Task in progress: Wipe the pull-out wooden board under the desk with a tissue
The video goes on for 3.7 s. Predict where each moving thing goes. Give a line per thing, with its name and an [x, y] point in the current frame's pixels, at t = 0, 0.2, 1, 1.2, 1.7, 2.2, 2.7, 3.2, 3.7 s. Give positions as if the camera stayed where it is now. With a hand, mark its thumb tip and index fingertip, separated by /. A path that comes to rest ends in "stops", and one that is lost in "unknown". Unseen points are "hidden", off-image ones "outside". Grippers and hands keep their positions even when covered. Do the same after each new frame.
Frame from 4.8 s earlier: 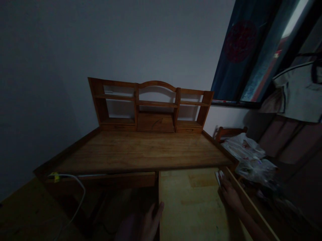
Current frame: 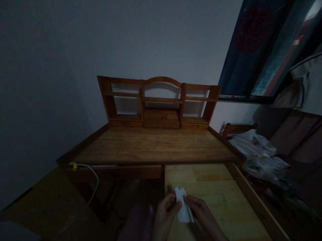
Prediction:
white tissue: [183, 205] [185, 202] [186, 202] [186, 203] [180, 206] [181, 207] [180, 211] [182, 213] [183, 214]
right hand: [185, 197]/[179, 201] [190, 192]/[184, 196] [190, 194]/[184, 198] [190, 194]/[183, 199] [191, 192]/[183, 189] [190, 194]/[186, 201] [188, 196]/[185, 203] [189, 193]/[189, 199] [191, 194]/[190, 200]

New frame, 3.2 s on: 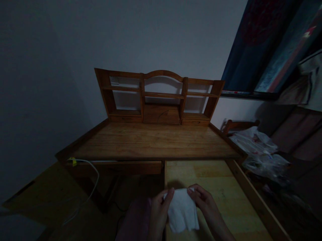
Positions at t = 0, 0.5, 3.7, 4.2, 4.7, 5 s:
white tissue: [182, 210] [183, 210] [181, 189] [181, 189] [200, 182] [206, 166]
left hand: [175, 189]/[176, 196] [174, 189]/[176, 189] [175, 193]/[174, 194] unknown
right hand: [190, 190]/[189, 196] [191, 191]/[190, 196] [195, 192]/[190, 196] [195, 193]/[189, 192] [212, 181]/[208, 181] [212, 179]/[208, 171]

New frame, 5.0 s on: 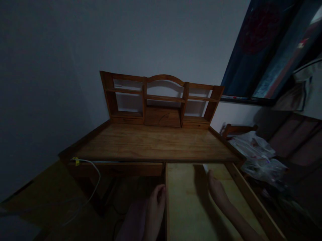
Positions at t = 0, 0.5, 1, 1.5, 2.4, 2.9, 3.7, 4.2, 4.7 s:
white tissue: [206, 169] [175, 170] [173, 171] [175, 182] [225, 178] [194, 171] [172, 171] [173, 174] [209, 169]
right hand: [212, 182]/[208, 174] [174, 186]/[169, 169] [172, 181]/[168, 170] [184, 192]/[171, 181] [224, 183]/[224, 178] [196, 181]/[192, 169] [174, 179]/[168, 172] [176, 183]/[168, 177] [211, 177]/[205, 169]

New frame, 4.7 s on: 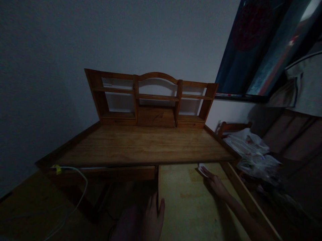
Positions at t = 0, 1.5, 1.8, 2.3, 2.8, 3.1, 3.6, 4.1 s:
white tissue: [203, 170] [204, 177] [181, 171] [165, 179] [212, 171] [223, 178] [189, 174] [174, 171]
right hand: [206, 178]/[200, 170] [203, 188]/[202, 178] [180, 180]/[179, 171] [168, 189]/[162, 182] [216, 179]/[212, 173] [221, 185]/[221, 185] [189, 185]/[187, 175] [175, 180]/[173, 171]

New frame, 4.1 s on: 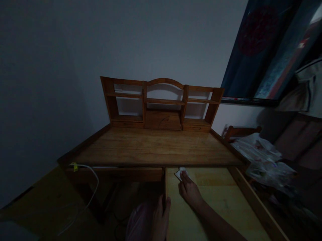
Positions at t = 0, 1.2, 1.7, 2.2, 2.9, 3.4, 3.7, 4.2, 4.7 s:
white tissue: [181, 174] [171, 170] [214, 170] [223, 177] [177, 170] [175, 173] [175, 173] [174, 175] [173, 175]
right hand: [182, 183]/[179, 174] [175, 182]/[167, 171] [220, 179]/[212, 171] [219, 182]/[216, 180] [177, 181]/[172, 171] [178, 187]/[171, 174] [178, 188]/[170, 176] [177, 191]/[169, 180] [177, 191]/[168, 181]

